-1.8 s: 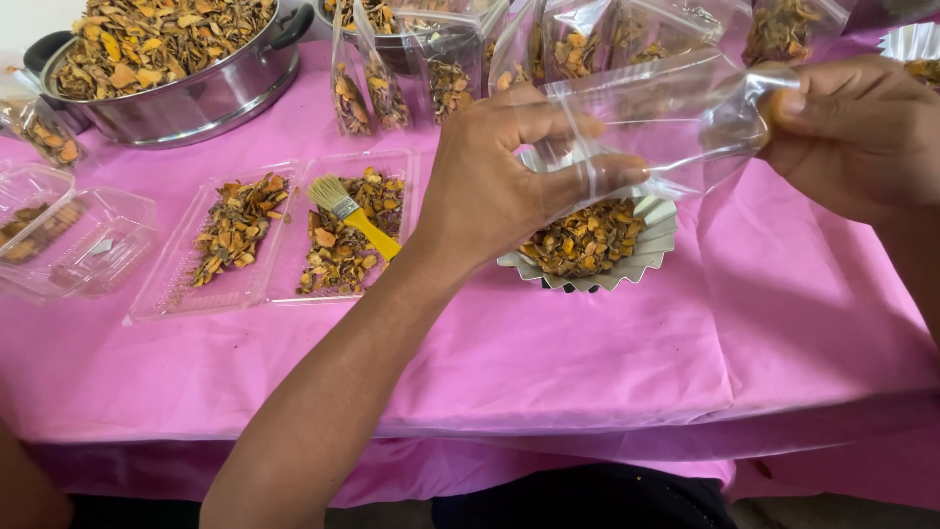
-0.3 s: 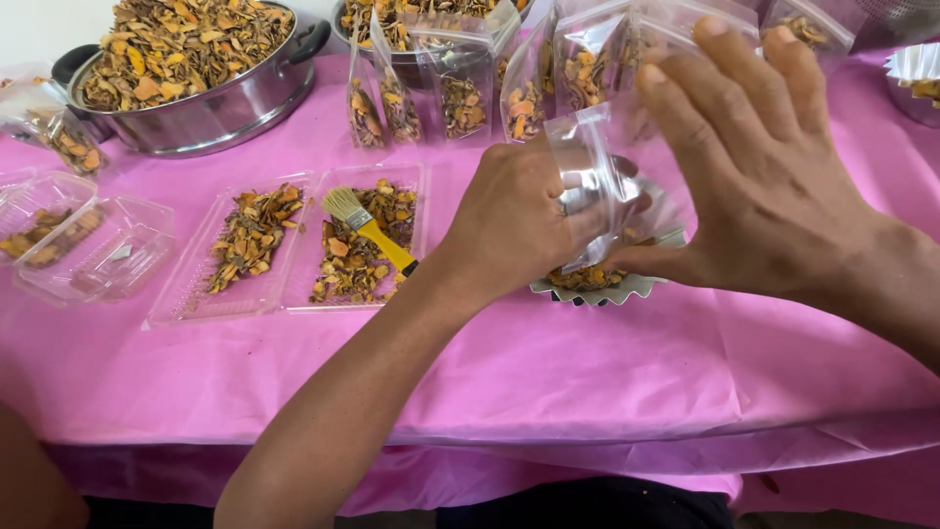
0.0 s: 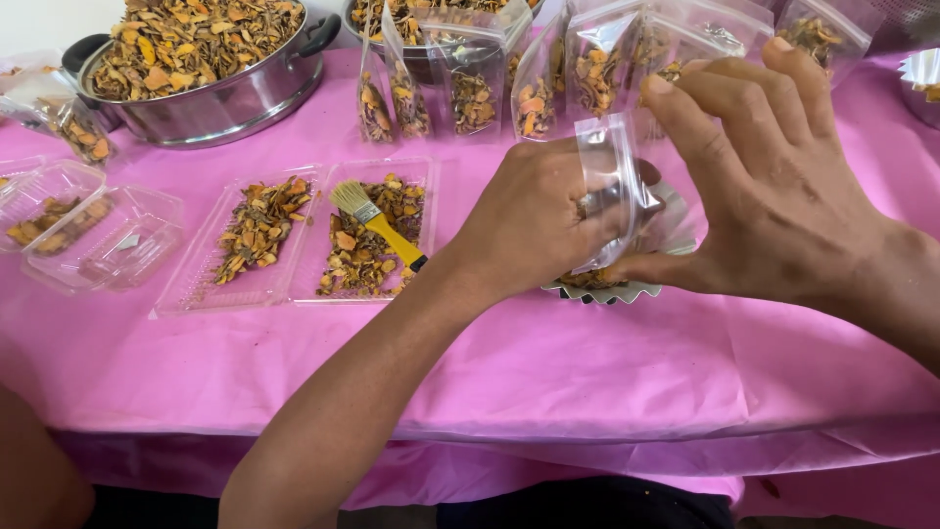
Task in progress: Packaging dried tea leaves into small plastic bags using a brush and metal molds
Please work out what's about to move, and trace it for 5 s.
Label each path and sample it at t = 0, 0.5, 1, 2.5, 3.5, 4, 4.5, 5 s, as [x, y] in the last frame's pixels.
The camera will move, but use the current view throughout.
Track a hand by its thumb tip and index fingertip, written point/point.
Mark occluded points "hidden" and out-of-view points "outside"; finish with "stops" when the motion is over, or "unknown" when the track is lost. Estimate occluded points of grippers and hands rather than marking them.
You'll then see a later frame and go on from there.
clear plastic zip bag: [639, 188] [667, 179] [658, 216] [689, 142] [715, 140] [689, 135] [701, 148] [683, 155]
left hand: [643, 198]/[650, 182] [640, 179]/[649, 159] [632, 305]/[649, 246] [622, 254]/[697, 125] [656, 287]/[717, 111] [659, 297]/[703, 130] [666, 305]/[699, 130] [654, 287]/[693, 130]
right hand: [606, 287]/[655, 91] [619, 235]/[667, 99] [619, 213]/[622, 160] [841, 110]/[830, 117] [812, 164]/[801, 153] [760, 135]/[767, 119] [784, 160]/[767, 136] [802, 117]/[785, 138]

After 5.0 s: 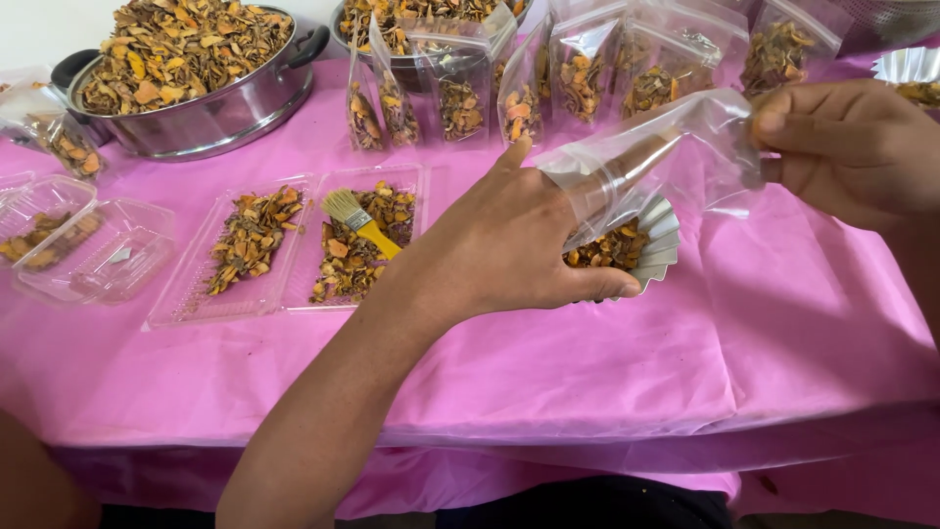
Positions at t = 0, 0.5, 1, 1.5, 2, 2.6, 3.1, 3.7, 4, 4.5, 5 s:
clear plastic zip bag: [658, 159] [660, 165] [646, 174] [638, 202] [661, 179] [689, 177] [674, 191] [659, 186] [650, 189] [656, 189] [764, 133]
portion of dried tea leaves: [607, 247] [607, 247] [607, 247] [607, 247] [607, 247] [587, 244] [590, 244] [596, 171] [602, 181] [618, 202] [606, 235]
left hand: [634, 289]/[663, 136] [622, 291]/[663, 149] [635, 245]/[668, 145] [637, 276]/[638, 216] [624, 240]/[667, 169] [573, 215]/[558, 224] [574, 232]/[585, 232] [589, 185]/[614, 160] [598, 189]/[605, 151] [595, 169]/[600, 162] [598, 273]/[587, 249]
right hand: [772, 119]/[757, 141] [775, 118]/[769, 157] [688, 220]/[680, 88] [635, 280]/[598, 109] [627, 261]/[630, 92] [665, 252]/[654, 112] [663, 253]/[623, 136] [643, 256]/[631, 123] [634, 251]/[629, 126] [639, 254]/[638, 123] [734, 106]/[730, 120]

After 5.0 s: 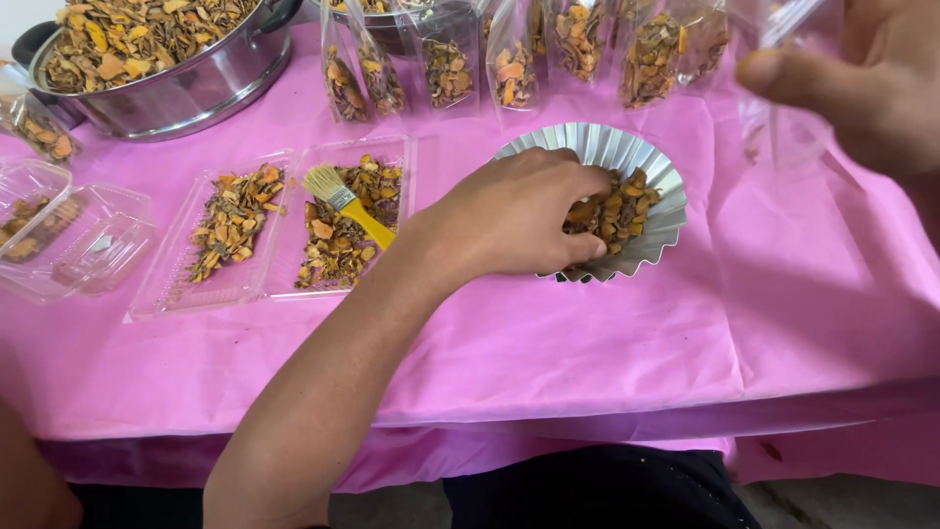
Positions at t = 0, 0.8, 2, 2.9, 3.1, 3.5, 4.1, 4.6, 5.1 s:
clear plastic zip bag: [786, 88] [687, 150] [662, 167] [705, 98] [742, 68] [703, 115] [713, 121] [676, 158] [671, 163]
portion of dried tea leaves: [605, 210] [595, 208] [617, 144] [583, 213] [607, 207] [618, 201] [583, 170] [601, 120] [616, 166]
left hand: [597, 251]/[586, 224] [543, 235]/[544, 229] [622, 168]/[608, 146] [585, 143]/[580, 138] [598, 251]/[621, 188] [589, 227]/[614, 212] [588, 183]/[574, 206] [626, 130]/[637, 123] [607, 146]/[636, 126]
right hand: [753, 57]/[747, 74] [670, 225]/[654, 76] [635, 231]/[632, 89] [655, 168]/[682, 3] [678, 111]/[705, 38] [657, 161]/[673, 12] [672, 171]/[672, 31] [641, 221]/[643, 69] [632, 220]/[636, 86]

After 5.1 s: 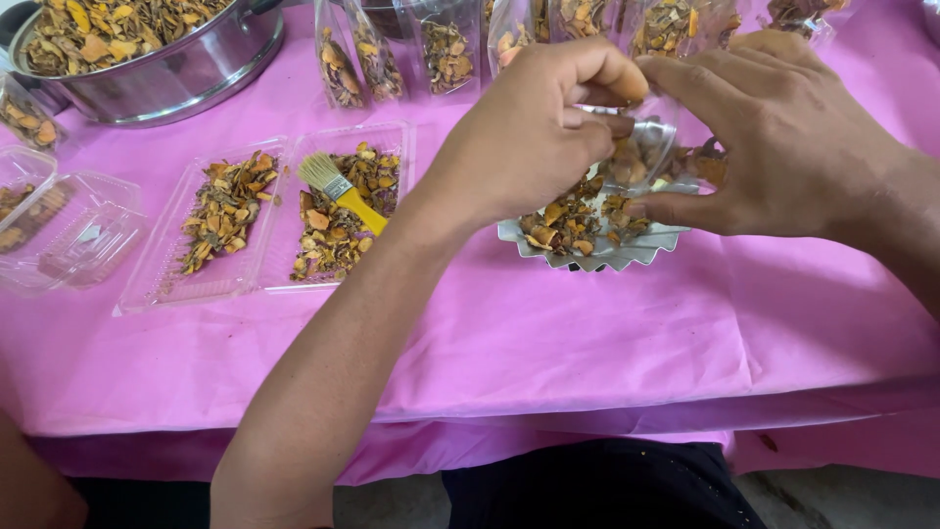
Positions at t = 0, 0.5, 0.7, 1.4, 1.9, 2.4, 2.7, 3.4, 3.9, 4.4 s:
clear plastic zip bag: [679, 151] [751, 50] [740, 97] [712, 128] [734, 102] [696, 137] [688, 141] [700, 135] [700, 130] [705, 127]
portion of dried tea leaves: [624, 154] [736, 57] [743, 141] [721, 178] [751, 119] [717, 146] [708, 153] [720, 151] [713, 147] [717, 142]
left hand: [613, 133]/[645, 112] [552, 173]/[570, 185] [569, 196]/[584, 200] [602, 226]/[620, 208] [583, 195]/[598, 211] [625, 113]/[630, 129] [623, 113]/[651, 105] [567, 189]/[582, 202] [592, 224]/[592, 219] [593, 241]/[604, 230]
right hand: [636, 211]/[643, 70] [695, 75]/[734, 9] [713, 98]/[715, 86] [678, 134]/[639, 68] [688, 149]/[681, 4] [661, 210]/[655, 48] [658, 206]/[653, 50] [668, 198]/[662, 55] [667, 192]/[668, 53] [668, 186]/[673, 48]

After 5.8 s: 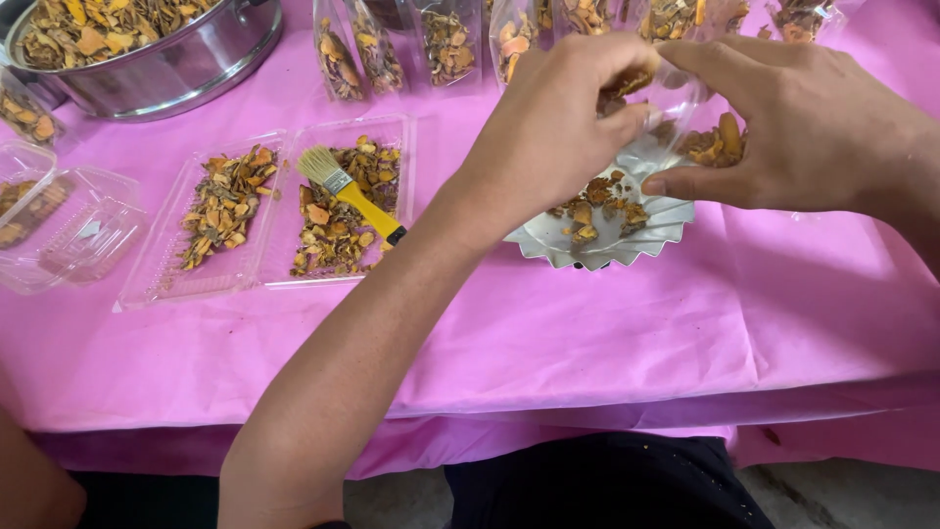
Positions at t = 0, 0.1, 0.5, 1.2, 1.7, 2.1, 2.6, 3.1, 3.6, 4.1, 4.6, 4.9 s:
clear plastic zip bag: [693, 129] [693, 132] [715, 93] [721, 130] [720, 123] [722, 128] [712, 130] [714, 105] [706, 124] [704, 115] stops
portion of dried tea leaves: [712, 144] [710, 148] [730, 112] [733, 168] [735, 172] [739, 176] [730, 175] [726, 122] [721, 139] [717, 129] stops
left hand: [647, 113]/[638, 101] [651, 116]/[666, 93] [597, 90]/[599, 87] [592, 228]/[603, 213] [589, 193]/[602, 186] [559, 205]/[587, 191] [595, 204]/[604, 225] [604, 62]/[611, 73] [658, 77]/[641, 90] [593, 173]/[589, 200] [592, 195]/[604, 205] [582, 227]/[617, 232]
right hand: [662, 192]/[667, 51] [659, 197]/[657, 65] [673, 144]/[688, 25] [685, 109]/[667, 97] [670, 124]/[682, 105] [668, 129]/[679, 112] [661, 132]/[714, 118] [671, 167]/[665, 25] [663, 189]/[654, 51] [670, 169]/[661, 30] stops

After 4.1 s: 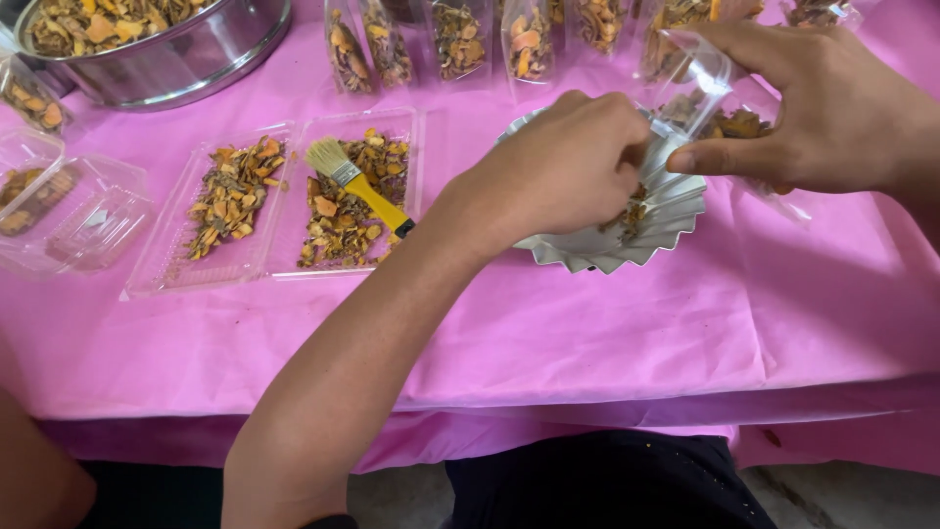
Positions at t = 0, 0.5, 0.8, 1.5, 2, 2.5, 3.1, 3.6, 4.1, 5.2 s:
left hand: [604, 168]/[600, 196] [602, 191]/[614, 202] [592, 223]/[627, 229] [607, 227]/[613, 249] [635, 90]/[641, 107] [568, 201]/[569, 213] [616, 223]/[624, 240] [625, 224]/[635, 216] [641, 209]/[625, 225] [581, 212]/[585, 220]
right hand: [682, 166]/[676, 26] [678, 164]/[674, 29] [683, 161]/[680, 25] [682, 161]/[679, 24] [673, 178]/[664, 42] [679, 180]/[667, 44] [682, 175]/[668, 41] [682, 169]/[674, 35] [686, 168]/[675, 30] [688, 181]/[668, 41]

